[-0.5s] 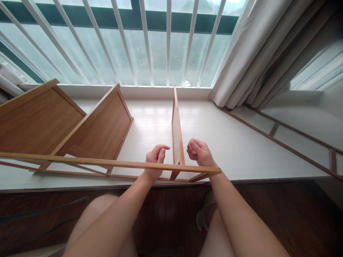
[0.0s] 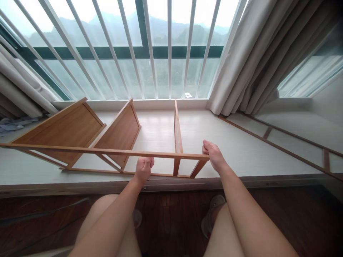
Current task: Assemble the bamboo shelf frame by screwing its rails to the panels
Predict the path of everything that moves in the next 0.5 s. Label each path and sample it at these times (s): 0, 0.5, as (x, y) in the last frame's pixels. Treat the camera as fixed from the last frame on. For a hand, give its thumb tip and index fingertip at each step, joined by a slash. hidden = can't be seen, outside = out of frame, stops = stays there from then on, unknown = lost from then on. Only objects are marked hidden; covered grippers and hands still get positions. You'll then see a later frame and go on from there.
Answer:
left hand: (151, 155)/(150, 168) (132, 184)/(125, 200)
right hand: (204, 141)/(208, 151) (215, 175)/(223, 184)

